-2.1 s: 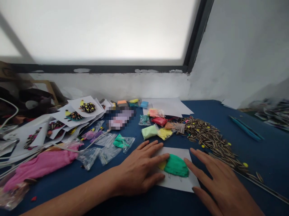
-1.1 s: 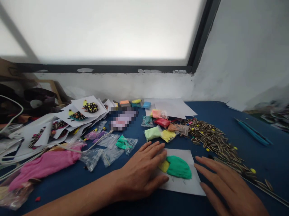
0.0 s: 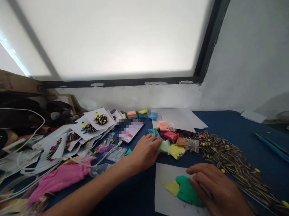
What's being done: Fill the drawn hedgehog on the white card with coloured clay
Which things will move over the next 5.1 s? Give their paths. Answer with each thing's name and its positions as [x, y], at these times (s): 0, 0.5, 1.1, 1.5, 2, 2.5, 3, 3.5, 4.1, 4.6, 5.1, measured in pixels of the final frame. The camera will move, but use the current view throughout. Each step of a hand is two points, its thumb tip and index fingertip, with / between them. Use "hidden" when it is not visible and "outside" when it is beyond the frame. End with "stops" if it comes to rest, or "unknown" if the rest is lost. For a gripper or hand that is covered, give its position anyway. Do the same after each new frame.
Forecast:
clear bag of brown clay: [187, 144] [188, 143] [180, 139] [182, 175] [180, 178] [182, 183] [183, 181] [184, 177] [182, 180] [182, 183] [182, 184]
left hand: [159, 151]/[163, 145] [181, 143]/[179, 147] [181, 140]/[183, 145] [183, 168]/[184, 172] [184, 171]/[180, 172] [181, 170]/[181, 177] [187, 174]/[185, 175] [189, 175]/[184, 173] [188, 174]/[183, 173] [191, 185]/[182, 177] [196, 180]/[184, 180]
right hand: [192, 180]/[192, 184] [194, 176]/[191, 180] [207, 163]/[202, 161] [198, 169]/[193, 182] [194, 177]/[191, 187] [191, 182]/[189, 185] [191, 177]/[191, 178] [193, 177]/[195, 182] [193, 179]/[194, 190] [188, 183]/[180, 176] [188, 182]/[183, 185]

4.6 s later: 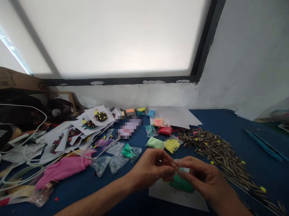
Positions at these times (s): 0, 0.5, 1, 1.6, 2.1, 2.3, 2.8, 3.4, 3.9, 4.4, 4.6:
clear bag of brown clay: [173, 171] [172, 172] [171, 171] [161, 170] [169, 194] [168, 190] [163, 193] [163, 195] [162, 192] [164, 193] [163, 195]
left hand: [179, 172]/[173, 166] [183, 167]/[174, 169] [183, 169]/[174, 178] [164, 165]/[175, 165] [185, 174]/[185, 175] [184, 168]/[178, 174] [182, 166]/[180, 179] [180, 171]/[186, 183] [180, 170]/[178, 179] [184, 173]/[176, 181] [186, 175]/[176, 184]
right hand: [178, 171]/[172, 166] [178, 170]/[174, 173] [182, 172]/[176, 173] [186, 162]/[184, 160] [176, 168]/[173, 162] [178, 166]/[174, 161] [179, 170]/[177, 167] [181, 171]/[180, 176] [180, 175]/[177, 176] [181, 178]/[174, 175] [182, 178]/[177, 180]

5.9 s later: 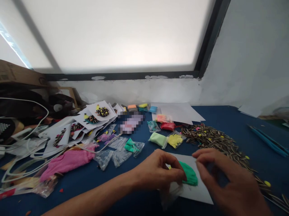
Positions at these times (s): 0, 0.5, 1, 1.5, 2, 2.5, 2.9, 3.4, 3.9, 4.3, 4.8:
white card with clay hedgehog: [180, 176] [180, 176] [180, 176] [180, 176] [180, 176] [179, 176] [179, 179] [179, 184] [178, 189] stops
clear bag of brown clay: [169, 192] [168, 185] [168, 185] [155, 157] [152, 162] [151, 164] [150, 166] [150, 168] [155, 172] [154, 172] [155, 190]
left hand: [188, 177]/[184, 183] [185, 164]/[182, 168] [188, 165]/[179, 165] [168, 141]/[162, 146] [166, 148]/[163, 151] [163, 152]/[161, 154] [160, 154]/[159, 156] [162, 155]/[160, 157] [167, 160]/[166, 162] [166, 161]/[167, 163] [174, 178]/[175, 181]
right hand: [197, 163]/[195, 166] [194, 164]/[190, 166] [196, 166]/[193, 173] [195, 171]/[194, 175] [197, 174]/[201, 187] [196, 179]/[197, 183] [199, 178]/[200, 177] [203, 180]/[203, 182] [206, 186]/[204, 188] [219, 201]/[202, 184] [217, 204]/[203, 189]

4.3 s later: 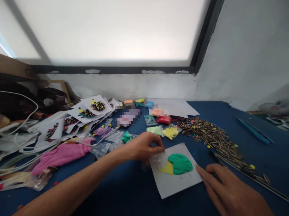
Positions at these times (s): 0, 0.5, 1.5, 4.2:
clear bag of brown clay: [152, 161] [153, 176] [158, 206] [158, 206]
left hand: [163, 150]/[164, 152] [171, 164]/[172, 167] [177, 198]/[184, 202] [178, 198]/[184, 202]
right hand: [211, 182]/[196, 169] [210, 185]/[197, 174] [199, 180]/[194, 182] unknown

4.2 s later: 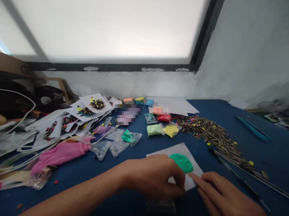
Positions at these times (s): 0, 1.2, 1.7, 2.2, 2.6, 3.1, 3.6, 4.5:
white card with clay hedgehog: [176, 169] [176, 169] [176, 169] [176, 169] [177, 170] [174, 155] stops
clear bag of brown clay: [160, 203] [160, 203] [160, 203] [163, 202] [159, 173] [162, 169] [163, 170] [145, 170]
small brown clay piece: hidden hidden hidden hidden hidden hidden [178, 150] [173, 162]
left hand: [179, 194]/[186, 199] [181, 195]/[185, 198] [180, 195]/[184, 199] [182, 192]/[185, 195] [179, 160]/[177, 166] [182, 153]/[179, 160] [182, 149]/[178, 163] [155, 165]/[158, 162]

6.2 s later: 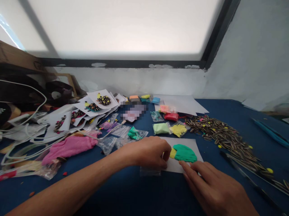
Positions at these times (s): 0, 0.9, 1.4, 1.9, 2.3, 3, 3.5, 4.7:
clear bag of brown clay: [150, 170] [170, 145] [179, 140] [182, 137] [187, 133] [185, 138] [183, 140] [185, 144]
left hand: [163, 166]/[165, 164] [181, 135]/[177, 133] [189, 137]/[181, 132] [187, 131]/[180, 135] [170, 126]/[169, 126] [189, 131]/[182, 138] [190, 140]/[183, 136] [192, 145]/[189, 141]
right hand: [189, 174]/[180, 163] [199, 136]/[197, 140] [184, 141]/[188, 155] [195, 136]/[194, 147] [195, 133]/[196, 144] [198, 134]/[195, 149] [193, 141]/[193, 152] [193, 141]/[198, 148]

